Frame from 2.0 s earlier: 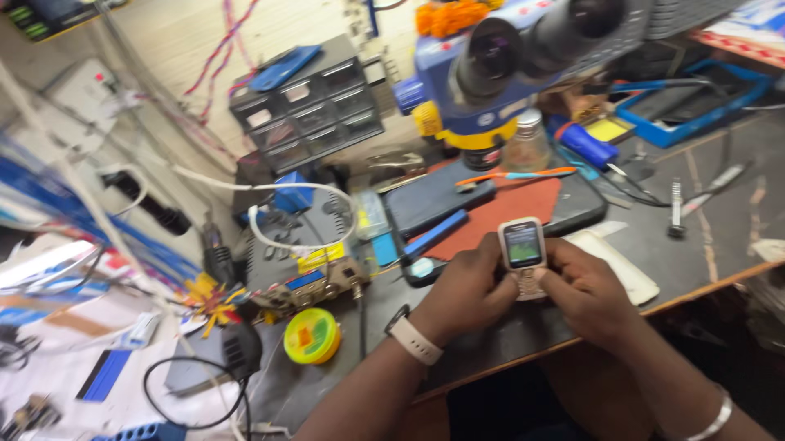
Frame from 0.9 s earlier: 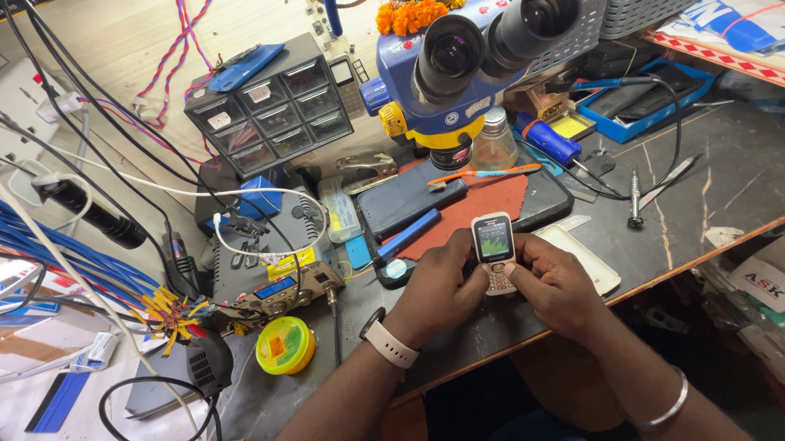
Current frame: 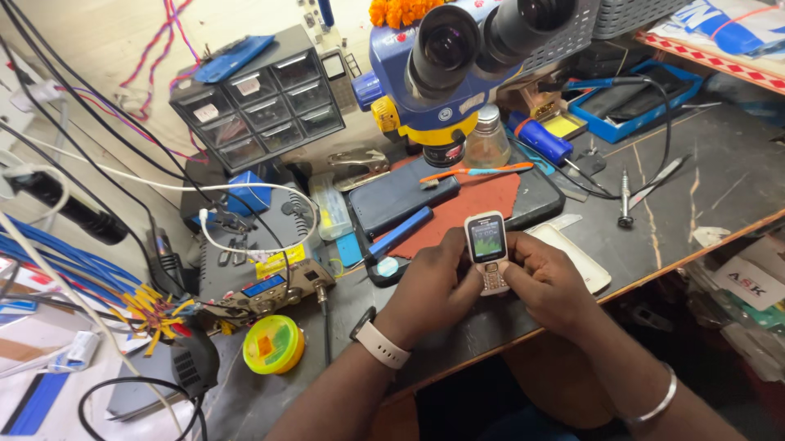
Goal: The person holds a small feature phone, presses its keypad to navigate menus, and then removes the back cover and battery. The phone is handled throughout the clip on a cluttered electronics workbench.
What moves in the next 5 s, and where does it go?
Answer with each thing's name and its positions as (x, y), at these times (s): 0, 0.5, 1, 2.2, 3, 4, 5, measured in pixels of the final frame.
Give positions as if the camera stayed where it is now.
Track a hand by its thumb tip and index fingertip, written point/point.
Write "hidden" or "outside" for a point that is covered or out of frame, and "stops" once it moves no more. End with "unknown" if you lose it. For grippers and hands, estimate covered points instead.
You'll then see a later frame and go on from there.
left hand: (480, 269)/(471, 241) (479, 269)/(469, 248) (475, 268)/(466, 247) (494, 261)/(484, 240) (491, 263)/(480, 242) (492, 266)/(482, 243) (475, 267)/(466, 247)

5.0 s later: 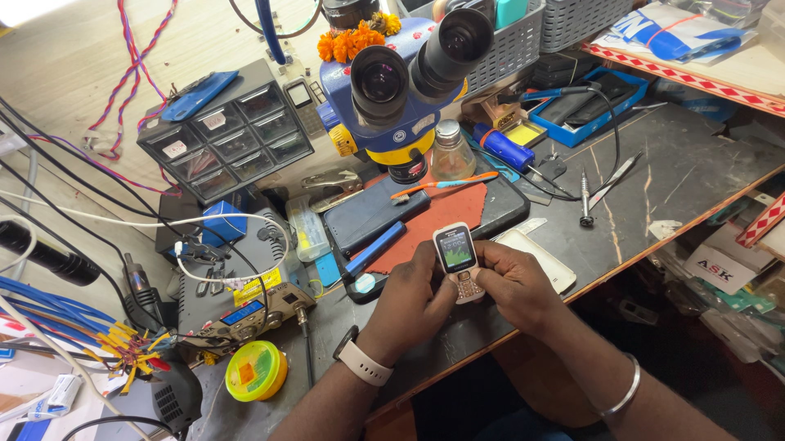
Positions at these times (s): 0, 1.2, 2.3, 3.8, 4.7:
small beige keypad phone: (460, 263) (449, 268) (446, 275) stops
left hand: (454, 279)/(443, 260) (443, 284)/(430, 266) (437, 291)/(426, 271) stops
right hand: (476, 273)/(454, 256) (465, 279)/(443, 260) (459, 285)/(439, 267) stops

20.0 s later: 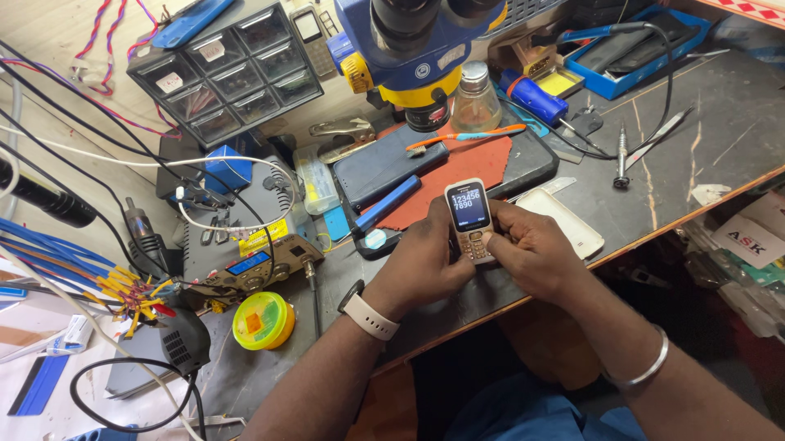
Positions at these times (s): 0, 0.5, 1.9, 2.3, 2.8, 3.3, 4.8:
small beige keypad phone: (472, 222) (473, 219) (477, 226) (459, 218) (457, 222) (461, 222) (428, 203)
left hand: (469, 255)/(456, 210) (473, 246)/(457, 210) (469, 222)/(462, 212) (471, 221)/(469, 217) (447, 201)/(472, 214) (463, 216)/(473, 233) (447, 201)/(445, 200)
right hand: (488, 238)/(467, 211) (485, 236)/(465, 214) (483, 234)/(466, 213) (478, 247)/(465, 205) (477, 253)/(466, 214) (479, 254)/(472, 223) (494, 234)/(480, 205)

